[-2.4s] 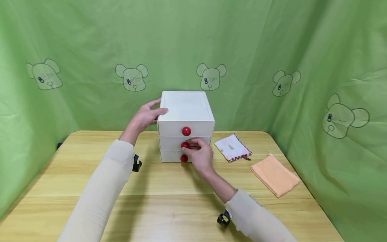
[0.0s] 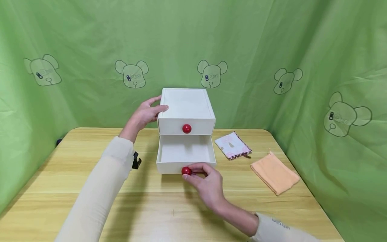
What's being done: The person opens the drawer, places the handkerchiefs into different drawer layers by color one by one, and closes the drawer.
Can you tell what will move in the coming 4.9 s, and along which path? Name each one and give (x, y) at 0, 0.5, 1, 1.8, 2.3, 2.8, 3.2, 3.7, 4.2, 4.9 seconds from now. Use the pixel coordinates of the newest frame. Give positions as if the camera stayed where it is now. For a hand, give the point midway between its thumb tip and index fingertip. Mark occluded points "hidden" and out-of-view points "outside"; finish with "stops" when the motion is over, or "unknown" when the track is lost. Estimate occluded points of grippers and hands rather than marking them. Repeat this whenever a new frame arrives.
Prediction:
right hand: (195, 171) (196, 173) (197, 173) (194, 172) (194, 174) (195, 182) (196, 183) (207, 185) (221, 162) (248, 138)

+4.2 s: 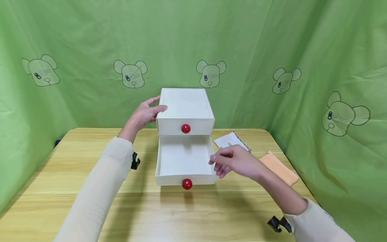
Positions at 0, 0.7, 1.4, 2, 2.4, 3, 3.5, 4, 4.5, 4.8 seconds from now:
right hand: (220, 161) (247, 138) (275, 142) (286, 150) unknown

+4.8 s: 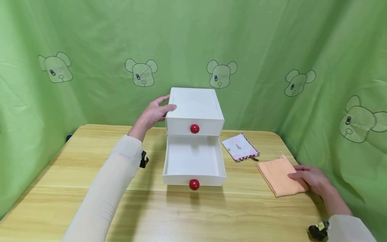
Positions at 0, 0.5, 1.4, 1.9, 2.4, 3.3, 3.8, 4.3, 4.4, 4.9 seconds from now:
orange handkerchief: (282, 177) (281, 177) (275, 174) (274, 166) (268, 158) (251, 140) (238, 136) (223, 141) (221, 142) (212, 147)
right hand: (299, 169) (298, 170) (292, 165) (292, 157) (287, 149) (270, 130) (252, 125) (238, 127) (236, 128) (227, 135)

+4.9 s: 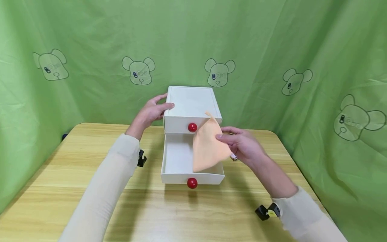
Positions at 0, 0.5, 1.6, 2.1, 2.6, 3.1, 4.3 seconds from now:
orange handkerchief: (210, 146) (202, 151) (203, 154) (197, 155) (193, 155) stops
right hand: (225, 134) (216, 140) (221, 145) (216, 147) (213, 148) (213, 146) (217, 147)

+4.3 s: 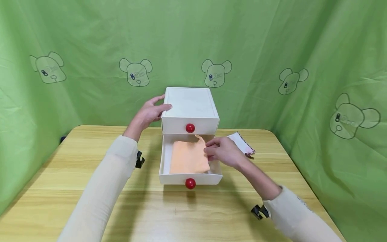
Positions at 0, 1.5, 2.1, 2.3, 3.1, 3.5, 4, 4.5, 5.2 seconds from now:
right hand: (214, 147) (208, 158) (205, 175) (204, 181) (202, 190) (199, 183) (199, 183) (199, 178) (199, 166)

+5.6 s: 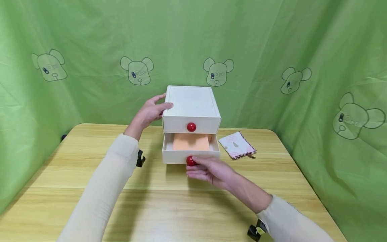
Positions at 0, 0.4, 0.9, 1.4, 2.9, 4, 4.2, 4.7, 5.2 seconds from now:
white drawer with red knob: (191, 152) (191, 148) (191, 146) (190, 144) (189, 140) stops
right hand: (200, 159) (200, 153) (200, 150) (200, 146) (200, 140) (203, 148) (202, 153) (199, 153) (198, 152)

